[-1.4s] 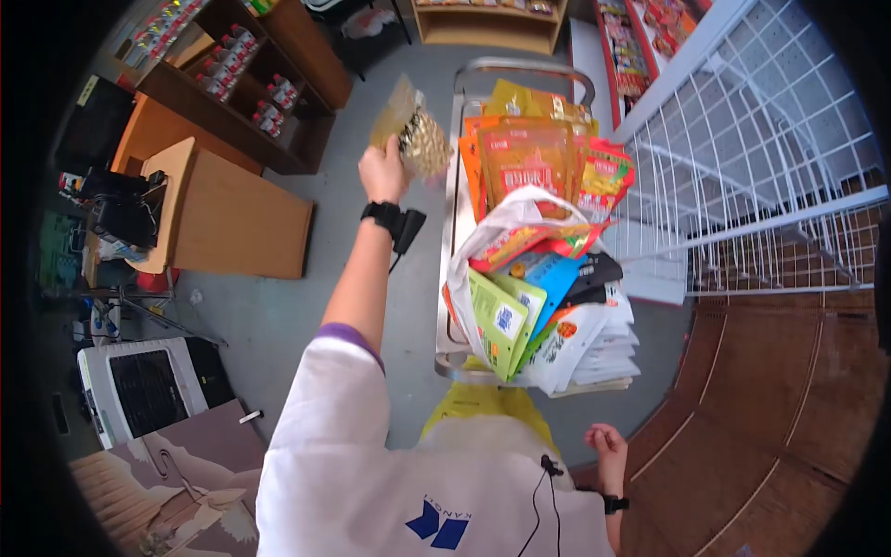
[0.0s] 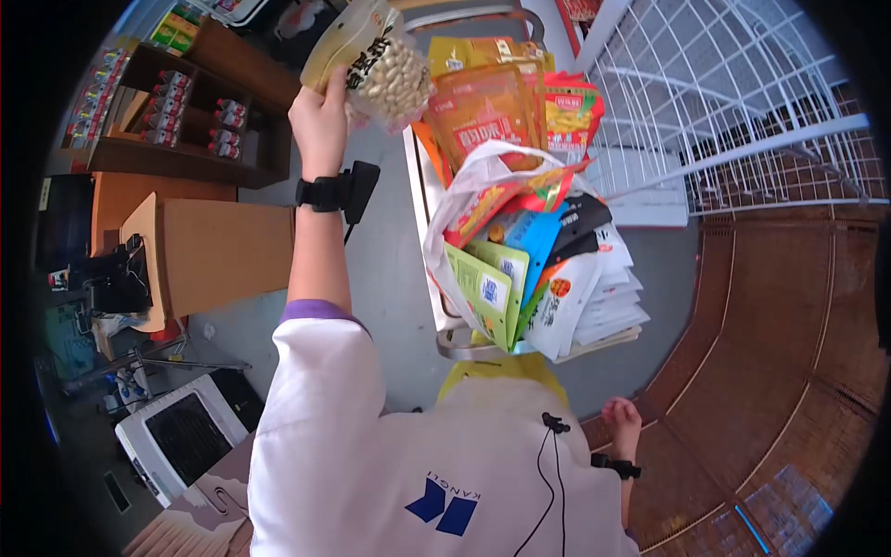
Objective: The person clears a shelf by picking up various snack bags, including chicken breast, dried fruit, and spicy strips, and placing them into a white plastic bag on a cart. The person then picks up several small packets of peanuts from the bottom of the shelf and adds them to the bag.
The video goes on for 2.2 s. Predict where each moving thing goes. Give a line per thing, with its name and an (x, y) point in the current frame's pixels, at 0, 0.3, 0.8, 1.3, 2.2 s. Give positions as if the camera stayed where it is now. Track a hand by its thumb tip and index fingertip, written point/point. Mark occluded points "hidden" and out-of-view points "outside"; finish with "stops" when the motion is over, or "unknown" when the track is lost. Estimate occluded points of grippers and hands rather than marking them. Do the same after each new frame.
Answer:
clear bag of pistachios: (373, 67) (381, 179) (375, 294) (486, 361) (696, 439)
left hand: (341, 72)/(337, 74) (348, 184)/(349, 184) (345, 303)/(346, 297) (427, 370)/(428, 335) (702, 457)/(695, 442)
right hand: (618, 404)/(612, 401) (622, 396)/(616, 392) (558, 371)/(554, 360) (551, 419)/(592, 332) (697, 451)/(693, 400)

